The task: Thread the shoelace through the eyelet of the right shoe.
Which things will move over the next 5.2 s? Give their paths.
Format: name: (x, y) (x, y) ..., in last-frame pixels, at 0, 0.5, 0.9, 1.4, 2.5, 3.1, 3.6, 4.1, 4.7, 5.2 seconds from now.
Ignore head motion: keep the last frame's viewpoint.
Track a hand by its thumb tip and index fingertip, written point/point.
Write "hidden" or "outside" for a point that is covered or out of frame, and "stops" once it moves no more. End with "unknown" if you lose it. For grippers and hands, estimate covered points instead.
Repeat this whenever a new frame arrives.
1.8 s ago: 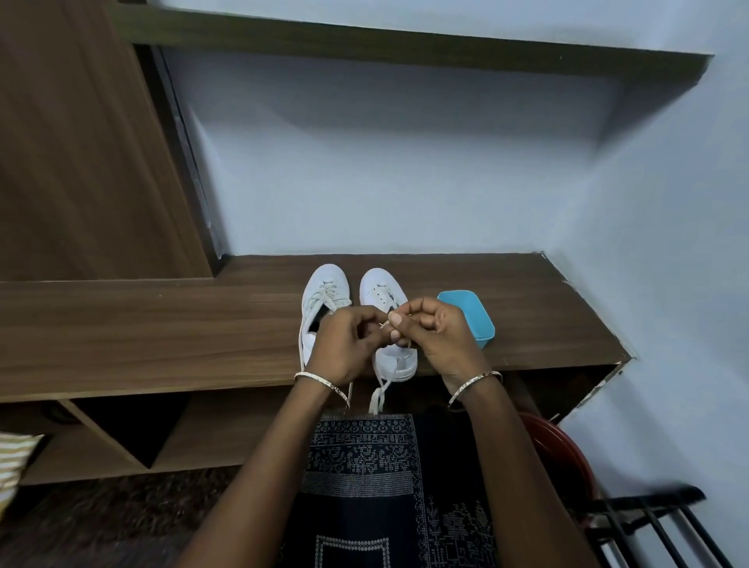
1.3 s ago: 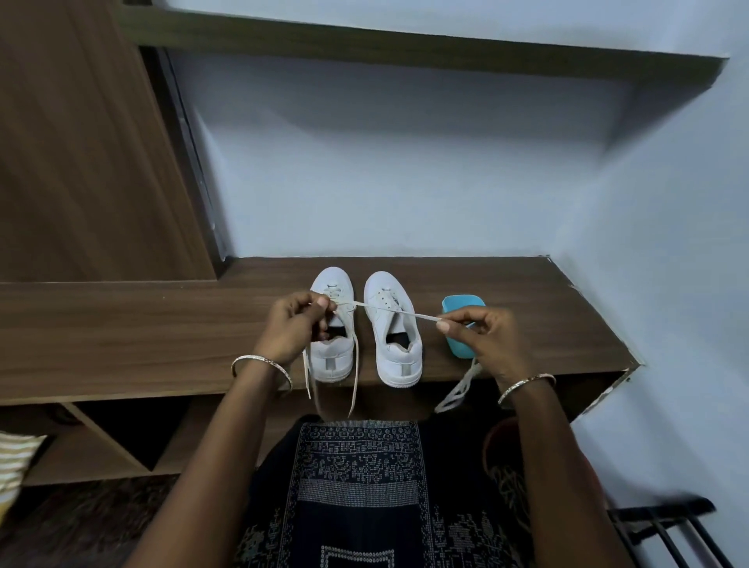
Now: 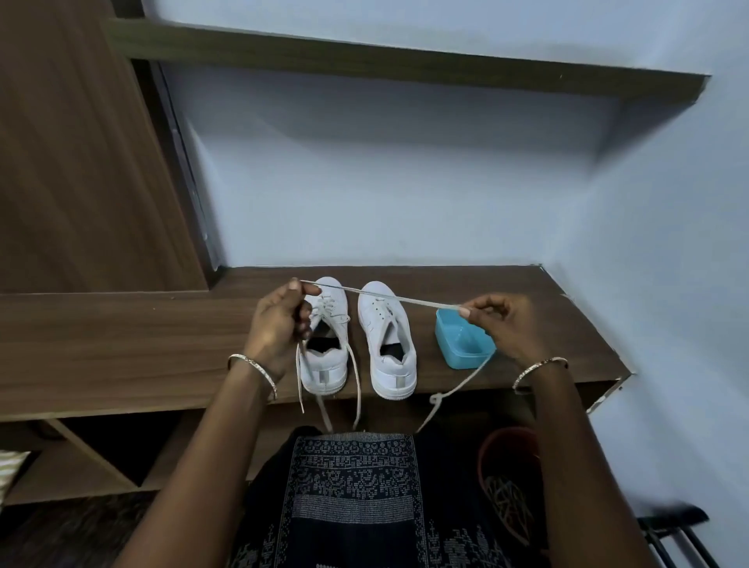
white shoelace: (392, 297) (405, 295) (399, 300) (385, 302) (384, 368) (428, 340) (416, 308) (416, 339) (407, 348) (409, 352)
left hand: (300, 281)/(319, 295) (413, 318)/(414, 318) (417, 328)/(415, 322) (350, 256)/(366, 271) (334, 309)/(346, 332) (429, 322)/(433, 332) (410, 313)/(407, 324) (379, 312)/(386, 321) (388, 296)/(370, 298) (376, 297)/(376, 303)
right hand: (458, 310)/(462, 310) (420, 275)/(419, 279) (413, 284)/(414, 281) (417, 318)/(415, 323) (495, 334)/(484, 322) (437, 307)/(421, 295) (468, 298)/(457, 278) (449, 285)/(445, 284) (399, 284)/(397, 284) (390, 297)/(389, 298)

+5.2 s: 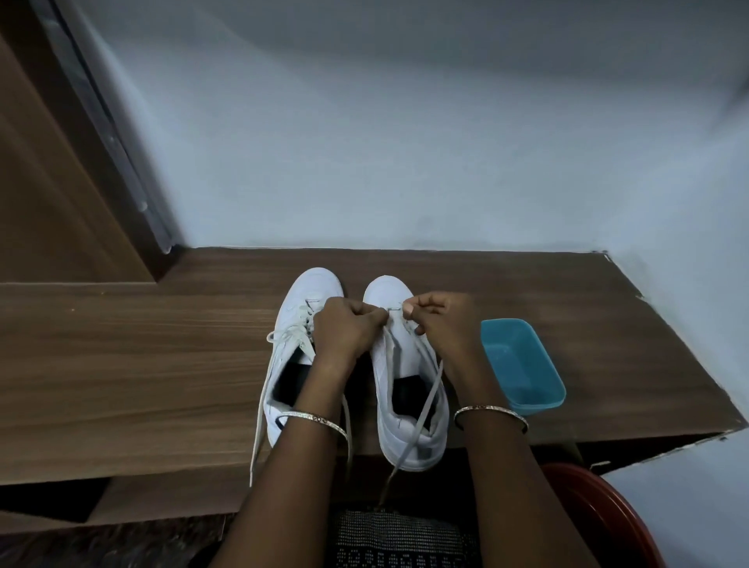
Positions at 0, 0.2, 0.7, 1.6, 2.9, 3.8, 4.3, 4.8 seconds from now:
white shoelace: (433, 392) (428, 395) (421, 401) (418, 400) (407, 355) (401, 356) (412, 357) (403, 369)
left hand: (387, 311)/(387, 317) (380, 314)/(382, 322) (373, 313)/(379, 318) (366, 313)/(367, 314) (362, 317)/(351, 305) (289, 228)/(293, 235) (360, 307)/(350, 310) (286, 248)/(296, 272)
right hand: (408, 308)/(406, 308) (393, 307)/(392, 308) (387, 317)/(388, 315) (380, 314)/(397, 311) (408, 291)/(414, 277) (414, 292)/(418, 276) (424, 294)/(429, 280) (411, 321)/(409, 309)

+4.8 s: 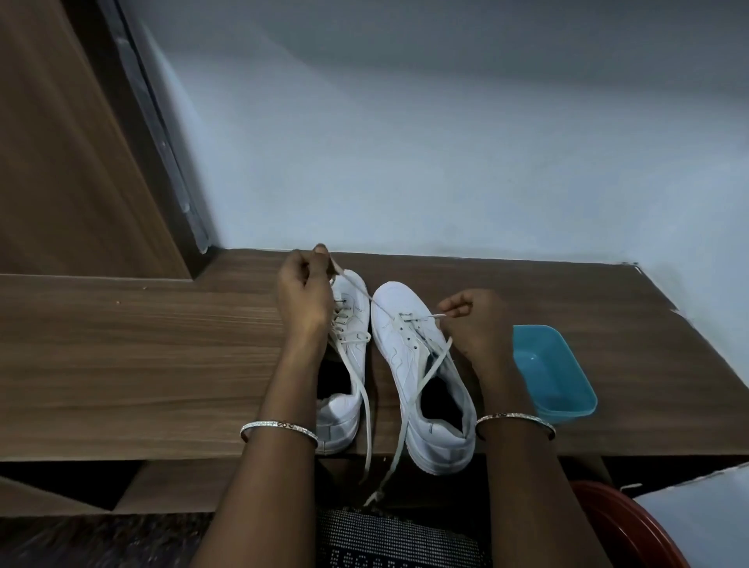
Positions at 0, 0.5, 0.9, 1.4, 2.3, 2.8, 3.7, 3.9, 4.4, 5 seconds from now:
white shoelace: (431, 369) (433, 357) (465, 342) (458, 363) (461, 319) (405, 266) (417, 290) (421, 284) (424, 287) (411, 299)
left hand: (321, 246)/(329, 269) (424, 306)/(431, 297) (377, 286)/(375, 293) (440, 296)/(454, 273) (415, 277)/(427, 253) (344, 257)/(354, 260) (416, 282)/(411, 294) (409, 277)/(398, 291) (417, 282)/(415, 294) (413, 289)/(412, 298)
right hand: (439, 323)/(437, 311) (423, 303)/(424, 309) (504, 268)/(508, 266) (445, 291)/(437, 281) (432, 280)/(428, 273) (456, 282)/(456, 273) (421, 290)/(425, 286) (431, 289)/(431, 281) (424, 288)/(432, 284) (417, 301)/(422, 289)

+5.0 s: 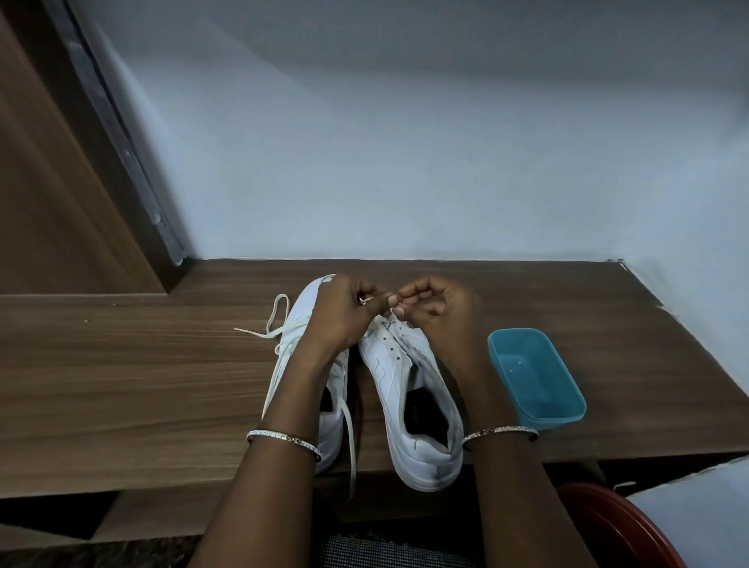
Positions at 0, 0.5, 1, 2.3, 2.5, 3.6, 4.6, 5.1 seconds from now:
white shoelace: (392, 307) (383, 313) (381, 318) (407, 324) (413, 320) (411, 319) (410, 323) (434, 313)
left hand: (394, 297)/(393, 305) (392, 322)/(394, 320) (390, 319)/(388, 324) (409, 329)/(393, 322) (412, 325)/(398, 310) (369, 303)/(362, 313) (369, 318)/(355, 319) (315, 246)/(323, 259)
right hand: (399, 308)/(403, 297) (396, 331)/(406, 318) (408, 330)/(402, 318) (405, 326)/(404, 324) (422, 313)/(415, 316) (443, 305)/(435, 309) (419, 322)/(421, 327) (491, 290)/(484, 289)

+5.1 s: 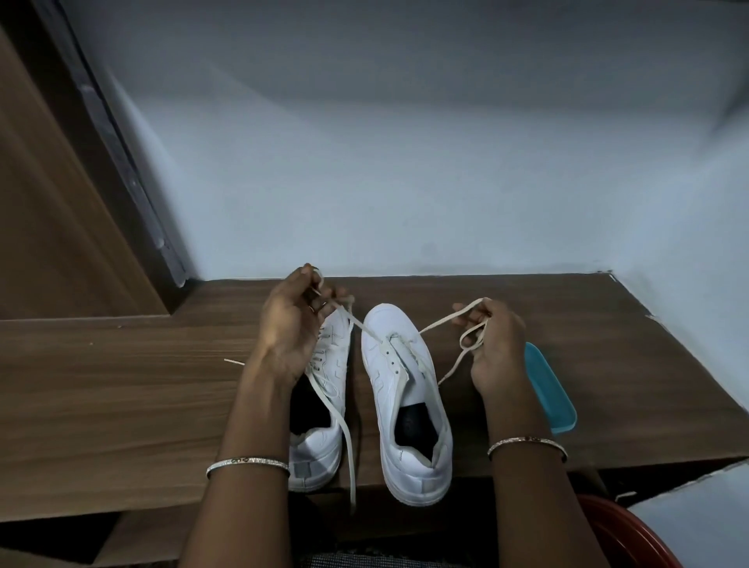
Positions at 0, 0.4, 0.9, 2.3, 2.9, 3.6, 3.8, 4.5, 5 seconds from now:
white shoelace: (427, 329) (433, 336) (436, 338) (468, 290) (450, 303) (445, 318) (443, 332) (432, 374) (414, 338)
left hand: (312, 268)/(319, 281) (382, 320)/(369, 309) (375, 335)/(369, 340) (437, 372)/(404, 310) (456, 326)/(434, 321) (378, 325)/(381, 330) (366, 345)/(366, 345) (373, 369)/(396, 345) (335, 350)/(356, 324)
right hand: (482, 305)/(475, 304) (459, 299)/(457, 305) (459, 299)/(453, 310) (532, 266)/(512, 260) (455, 274)/(437, 271) (517, 292)/(505, 286) (522, 303)/(513, 293) (384, 375)/(369, 388) (431, 331)/(433, 339)

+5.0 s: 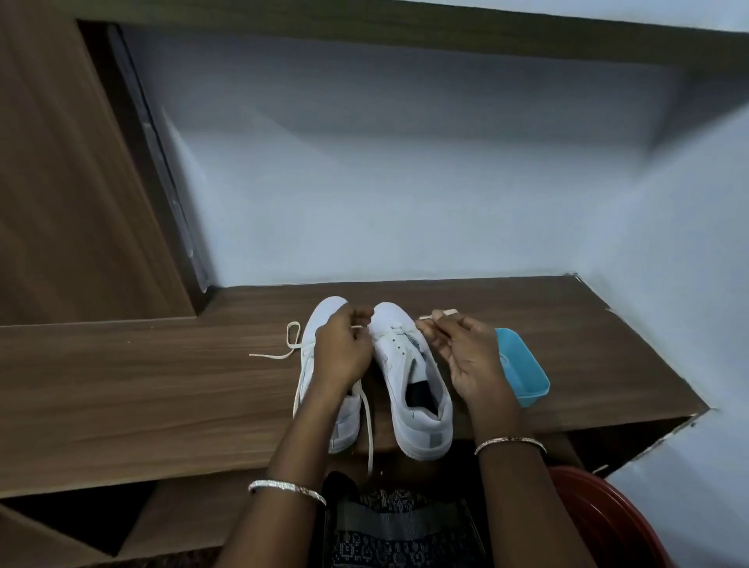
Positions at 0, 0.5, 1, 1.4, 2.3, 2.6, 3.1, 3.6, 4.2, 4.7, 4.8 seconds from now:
white shoelace: (419, 321) (419, 320) (411, 331) (406, 331) (390, 331) (391, 332) (398, 330) (366, 334) (379, 333) (372, 323) (373, 323)
left hand: (356, 332)/(372, 312) (373, 339)/(383, 328) (377, 338)/(383, 332) (377, 341)/(384, 333) (331, 310)/(334, 309) (362, 313)/(360, 312) (383, 328)/(373, 331) (318, 300)/(315, 310) (384, 323)/(373, 328) (353, 308)/(362, 323) (353, 304)/(364, 318)
right hand: (432, 315)/(435, 320) (408, 326)/(410, 320) (406, 332)/(408, 332) (397, 333)/(403, 332) (397, 335)/(397, 333) (415, 327)/(416, 318) (422, 320)/(420, 317) (423, 324)/(423, 323) (418, 338)/(420, 330) (400, 368)/(406, 311) (393, 367)/(402, 312)

